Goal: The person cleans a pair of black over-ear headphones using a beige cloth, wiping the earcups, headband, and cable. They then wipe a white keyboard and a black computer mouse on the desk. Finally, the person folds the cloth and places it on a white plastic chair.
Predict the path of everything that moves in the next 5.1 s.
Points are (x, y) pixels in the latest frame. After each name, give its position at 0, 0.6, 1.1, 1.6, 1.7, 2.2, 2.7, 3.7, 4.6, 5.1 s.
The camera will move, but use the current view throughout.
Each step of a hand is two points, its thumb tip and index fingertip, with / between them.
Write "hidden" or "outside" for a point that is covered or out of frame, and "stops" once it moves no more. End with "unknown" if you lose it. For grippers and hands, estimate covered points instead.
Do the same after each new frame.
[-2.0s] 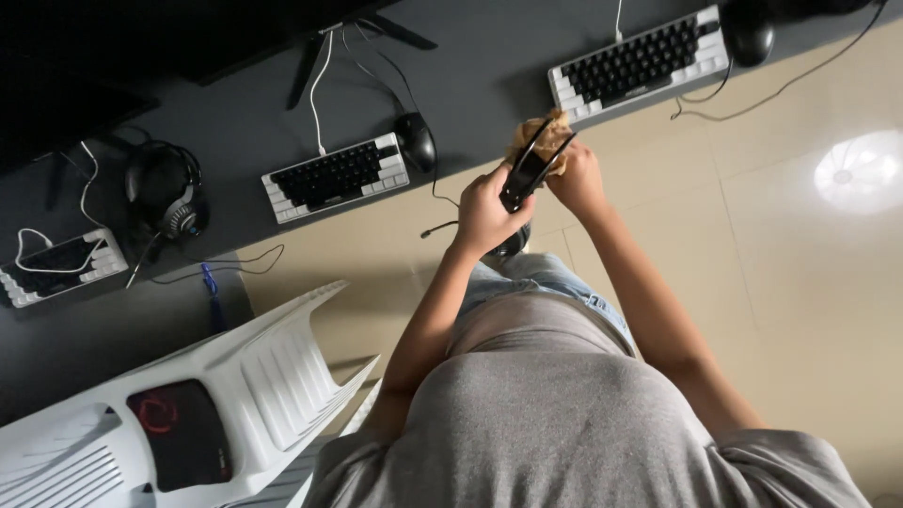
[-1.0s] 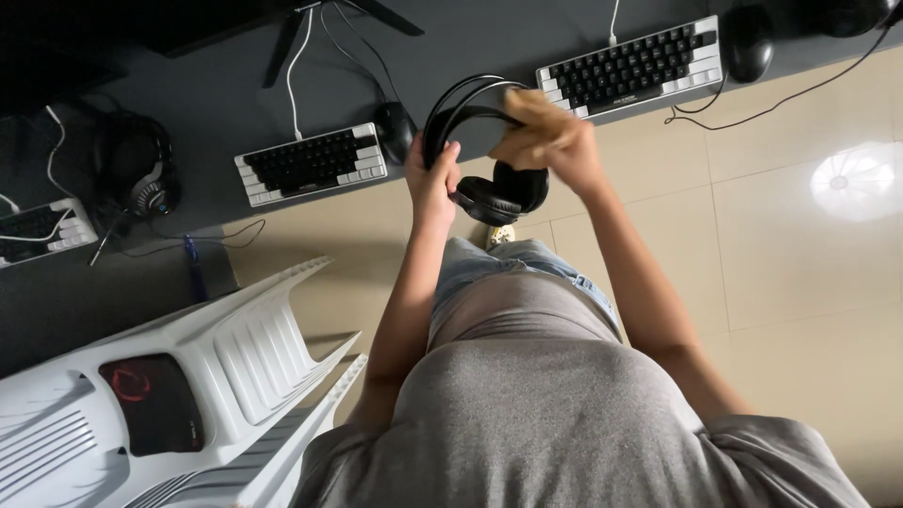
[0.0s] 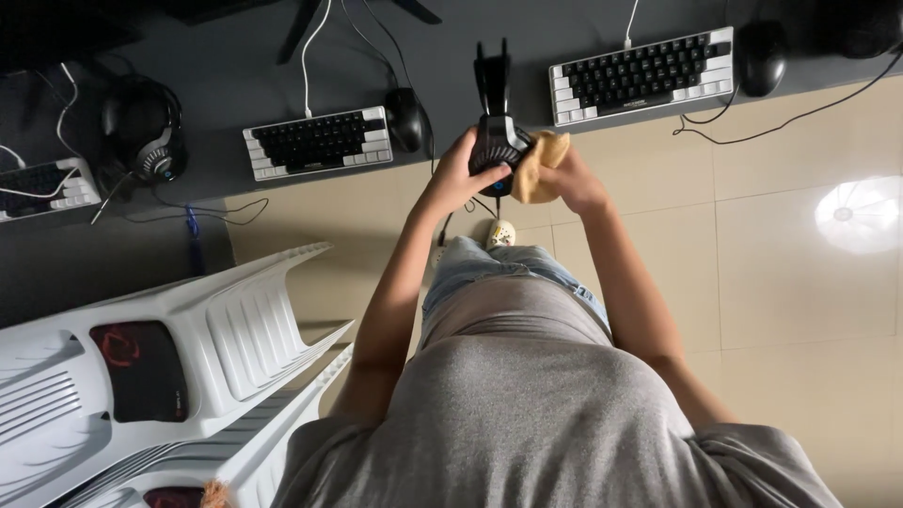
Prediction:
beige cloth: (539, 167) (544, 193) (522, 193) (424, 221) (384, 227) (242, 313) (183, 326) (139, 198) (108, 273) (69, 312)
black over-ear headphones: (495, 130) (468, 93) (464, 82) (473, 93) stops
black over-ear headphones: (144, 133) (144, 133) (144, 133) (144, 133) (144, 133) (144, 133) (144, 133) (148, 126) (116, 192) (97, 240)
left hand: (508, 171)/(492, 128) (509, 131)/(496, 93) (514, 115)/(504, 81) (401, 199)/(400, 179) (362, 235)/(354, 207) (256, 323)/(249, 304) (158, 324)/(148, 310) (119, 155)/(109, 149) (41, 237)/(32, 208) (27, 287)/(13, 261)
right hand: (530, 171)/(526, 145) (543, 183)/(542, 166) (518, 187)/(515, 172) (424, 242)/(412, 213) (390, 256)/(376, 232) (233, 328)/(214, 310) (191, 336)/(196, 305) (138, 160)/(122, 172) (87, 256)/(110, 258) (79, 317)/(71, 305)

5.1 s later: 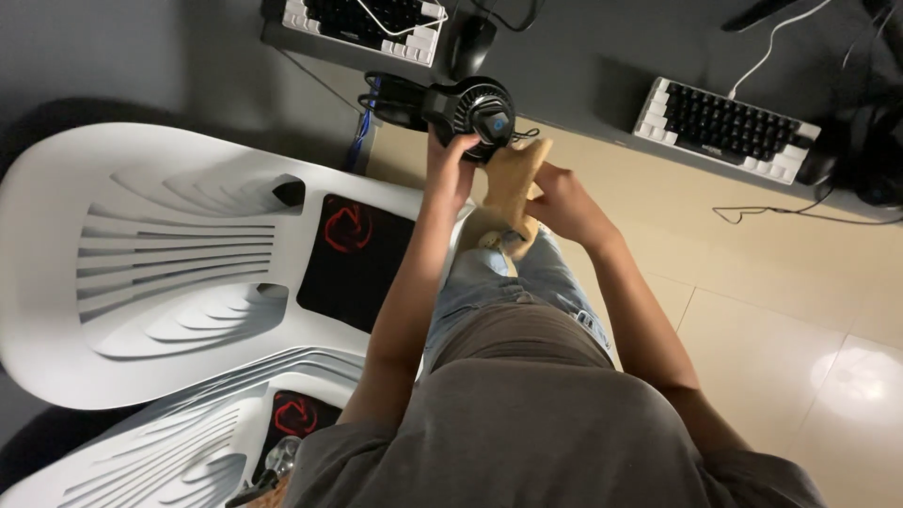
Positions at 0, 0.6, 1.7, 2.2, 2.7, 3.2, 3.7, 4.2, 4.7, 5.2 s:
beige cloth: (511, 190) (493, 190) (478, 161) (483, 91) (500, 128) (506, 161) (543, 121) (469, 141) (504, 143) (495, 152)
black over-ear headphones: (451, 110) (435, 105) (446, 90) (493, 214) (504, 199) (487, 143) (474, 94) (493, 56) (555, 114) (493, 73)
left hand: (475, 139)/(457, 100) (422, 102)/(413, 84) (425, 119)/(469, 119) (479, 152)/(482, 185) (520, 220)/(511, 209) (447, 161)/(461, 151) (431, 124)/(435, 107) (445, 138)/(421, 114) (489, 164)/(473, 133) (420, 114)/(442, 110)
right hand: (523, 202)/(518, 184) (486, 204)/(502, 210) (479, 220)/(471, 180) (476, 126)/(477, 121) (539, 84)/(508, 115) (546, 130)/(500, 144) (565, 104)/(528, 93) (452, 176)/(452, 181) (487, 120)/(490, 124) (443, 186)/(464, 157)

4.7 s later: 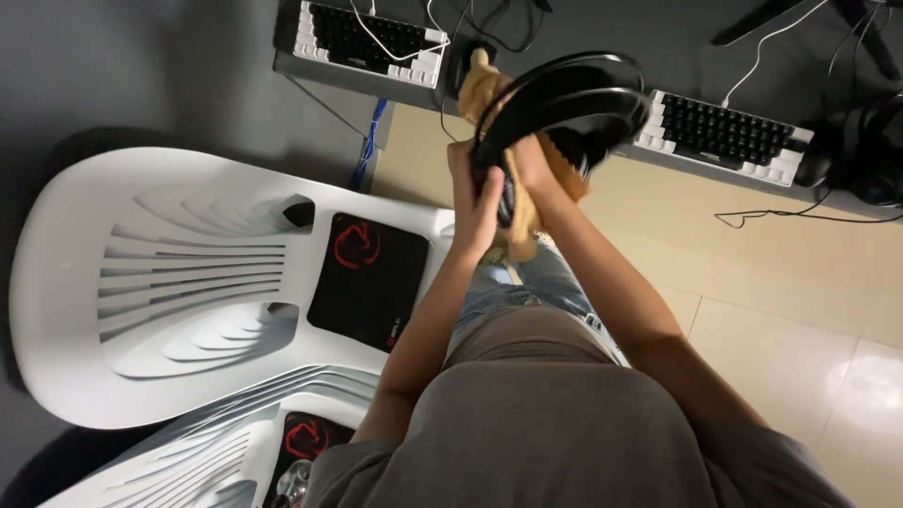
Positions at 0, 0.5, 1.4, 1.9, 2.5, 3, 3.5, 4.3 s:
beige cloth: (508, 155) (504, 159) (597, 192) (620, 109) (603, 129) (597, 102) (620, 126) (657, 115)
black over-ear headphones: (557, 124) (495, 90) (526, 140) (523, 85) (674, 88) (639, 36) (669, 41) (659, 104)
left hand: (499, 170)/(482, 142) (430, 126)/(451, 124) (477, 158)/(511, 151) (478, 120)/(476, 108) (609, 113)/(575, 75) (561, 64)/(563, 57) (615, 85)/(597, 75) (653, 140)/(627, 99)
right hand: (491, 134)/(493, 138) (455, 194)/(474, 165) (608, 118)/(559, 126) (691, 133)/(642, 94) (586, 90)/(564, 87) (577, 121)/(592, 94) (627, 99)/(609, 89) (650, 134)/(668, 92)

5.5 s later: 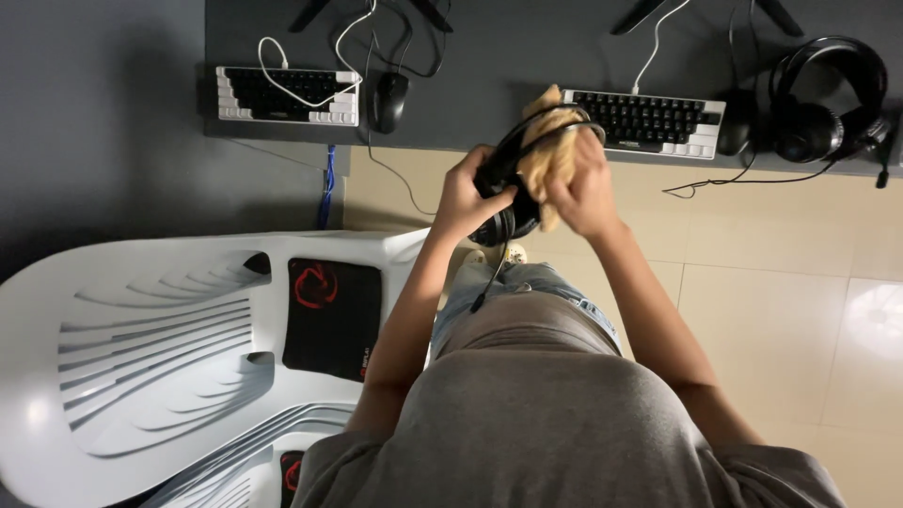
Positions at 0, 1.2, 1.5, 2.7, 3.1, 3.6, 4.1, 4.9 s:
beige cloth: (549, 152) (558, 183) (480, 216) (477, 185) (508, 183) (531, 201) (569, 192) (533, 131)
black over-ear headphones: (522, 176) (466, 170) (496, 162) (422, 156) (445, 175) (440, 167) (471, 166) (476, 96)
left hand: (513, 191)/(503, 159) (436, 173)/(424, 153) (469, 178)/(455, 159) (422, 156)/(416, 137) (430, 175)/(432, 163) (450, 179)/(441, 165) (416, 178)/(439, 165) (473, 118)/(449, 111)
right hand: (553, 171)/(547, 151) (597, 181)/(541, 171) (464, 256)/(464, 194) (460, 237)/(470, 179) (506, 214)/(518, 199) (547, 196)/(552, 191) (598, 168)/(551, 167) (516, 120)/(519, 134)

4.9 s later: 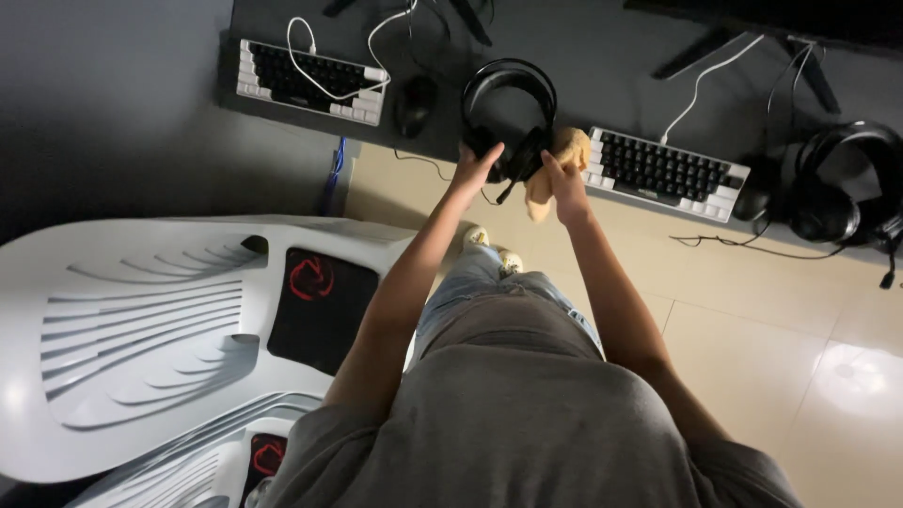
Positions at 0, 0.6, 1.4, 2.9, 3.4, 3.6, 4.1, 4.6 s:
beige cloth: (559, 167) (502, 193) (442, 183) (399, 116) (412, 158) (423, 172) (429, 157) (412, 162)
black over-ear headphones: (508, 121) (526, 103) stops
black wired computer mouse: (415, 106) (415, 106) (430, 125) (385, 155) (379, 128) (391, 144) (388, 196) (387, 209)
left hand: (502, 146)/(478, 131) (483, 114)/(471, 100) (447, 150)/(420, 107) (372, 152)/(385, 131) (350, 137)/(364, 121) (368, 128)/(386, 113) (390, 166)/(400, 152) (400, 173)/(405, 168)
right hand: (544, 153)/(544, 166) (509, 219)/(493, 180) (476, 179)/(454, 174) (402, 79)/(400, 72) (378, 165)/(382, 152) (403, 163)/(407, 160) (455, 131)/(420, 129) (424, 189)/(406, 160)

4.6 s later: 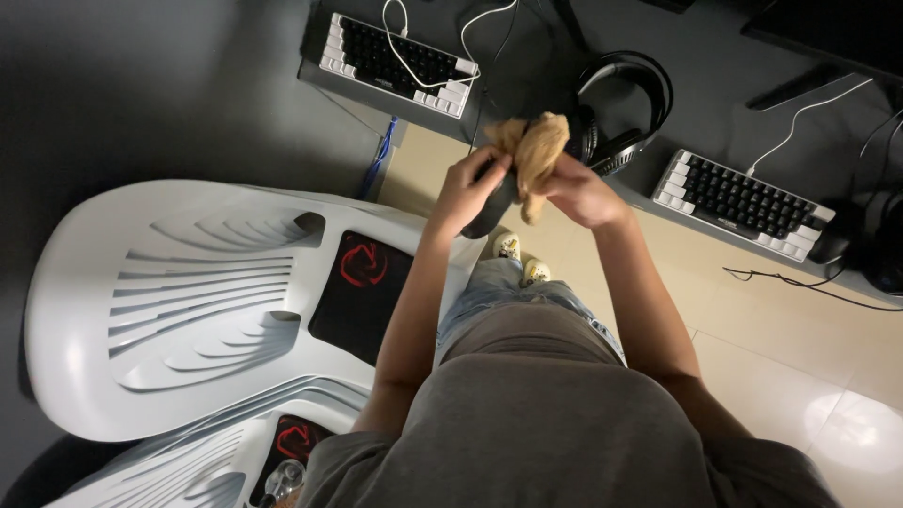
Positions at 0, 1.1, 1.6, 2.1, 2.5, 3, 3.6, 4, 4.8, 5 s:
beige cloth: (533, 155) (526, 169) (539, 143) (536, 145) (538, 136) (531, 146) (535, 128) (527, 144) (520, 47) (533, 21)
black wired computer mouse: (488, 200) (474, 218) (486, 189) (494, 182) (496, 190) (497, 197) (483, 183) (482, 154) stops
left hand: (506, 165)/(507, 161) (460, 182)/(485, 194) (467, 147)/(486, 152) (479, 138)/(490, 144) (483, 145)/(491, 155) (502, 154)/(503, 164) (468, 143)/(485, 145) (444, 115)/(471, 122) (491, 100)/(499, 116) (491, 104)/(500, 121)
right hand: (545, 184)/(524, 153) (537, 150)/(524, 146) (544, 133)/(537, 146) (557, 123)/(536, 124) (551, 148)/(525, 134) (535, 151)/(523, 144) (558, 118)/(542, 112) (533, 129)/(513, 126) (520, 16)/(513, 20) outside/(519, 4)

